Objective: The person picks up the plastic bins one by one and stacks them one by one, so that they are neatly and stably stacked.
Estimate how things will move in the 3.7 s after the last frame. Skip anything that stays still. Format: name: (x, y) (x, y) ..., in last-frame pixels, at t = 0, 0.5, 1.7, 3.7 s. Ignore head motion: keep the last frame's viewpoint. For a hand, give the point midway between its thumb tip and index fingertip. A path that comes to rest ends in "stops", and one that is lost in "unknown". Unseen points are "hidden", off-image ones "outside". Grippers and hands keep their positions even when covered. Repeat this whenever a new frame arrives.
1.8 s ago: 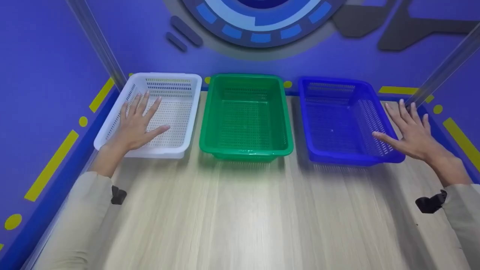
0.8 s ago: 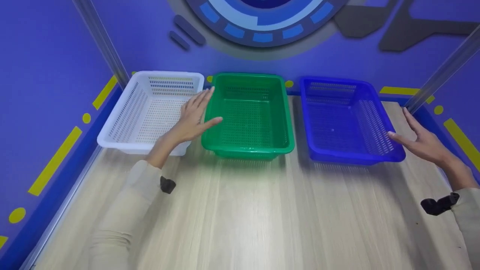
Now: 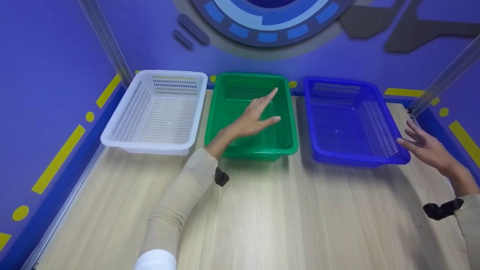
left hand: (280, 106) (308, 114) (322, 132) (320, 124)
right hand: (403, 133) (400, 138) (396, 146) unknown

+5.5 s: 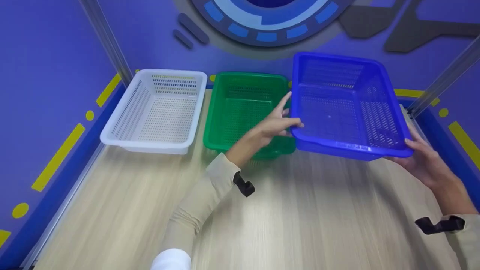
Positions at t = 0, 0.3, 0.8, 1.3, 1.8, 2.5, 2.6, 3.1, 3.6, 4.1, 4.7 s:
blue plastic basket: (347, 107) (341, 107) (331, 104) (318, 102) (302, 100) (284, 94) (281, 93) (265, 94) (257, 96) (254, 99) (253, 105)
left hand: (298, 111) (292, 110) (282, 109) (268, 106) (253, 107) (235, 103) (233, 103) (219, 105) (214, 109) (213, 112) (213, 115)
right hand: (402, 131) (395, 130) (386, 127) (375, 123) (357, 121) (339, 115) (337, 114) (320, 113) (310, 115) (306, 117) (301, 122)

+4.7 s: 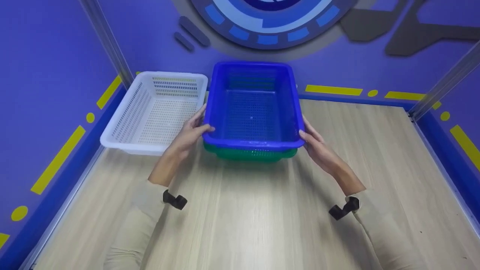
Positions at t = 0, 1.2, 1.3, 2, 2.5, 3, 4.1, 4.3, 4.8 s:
blue plastic basket: (253, 108) (260, 113) (261, 114) (260, 117) stops
left hand: (214, 118) (222, 122) (223, 123) (222, 127) (223, 126) (223, 127) (206, 124) (197, 123) (171, 124)
right hand: (302, 125) (308, 133) (308, 134) (305, 138) (305, 140) (305, 141) (313, 119) (304, 116) (274, 122)

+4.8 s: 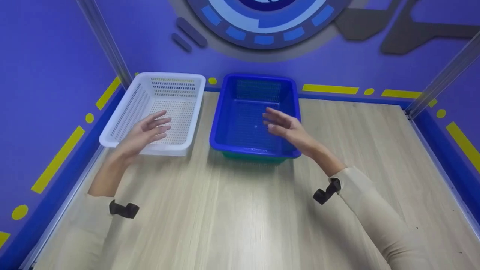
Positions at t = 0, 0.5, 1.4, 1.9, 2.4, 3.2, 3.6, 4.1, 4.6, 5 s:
white plastic basket: (157, 114) (157, 114) (157, 114) (157, 113) (156, 112) (156, 112) (156, 111) (159, 103) (163, 93) (171, 88)
left hand: (169, 123) (140, 124) (110, 128) (116, 134) (116, 132) (117, 133) (118, 132) (117, 125) (122, 120) (130, 116)
right hand: (270, 120) (243, 122) (203, 131) (193, 139) (192, 145) (191, 146) (192, 145) (196, 137) (205, 122) (216, 113)

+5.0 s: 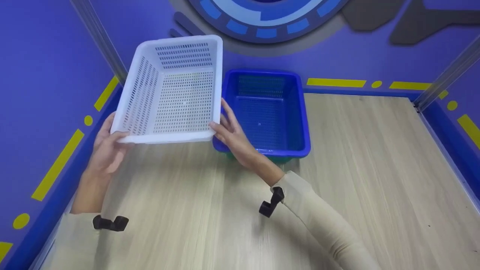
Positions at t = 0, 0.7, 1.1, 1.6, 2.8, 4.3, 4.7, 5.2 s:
white plastic basket: (171, 91) (167, 90) (162, 91) (163, 91) (162, 91) (163, 97) stops

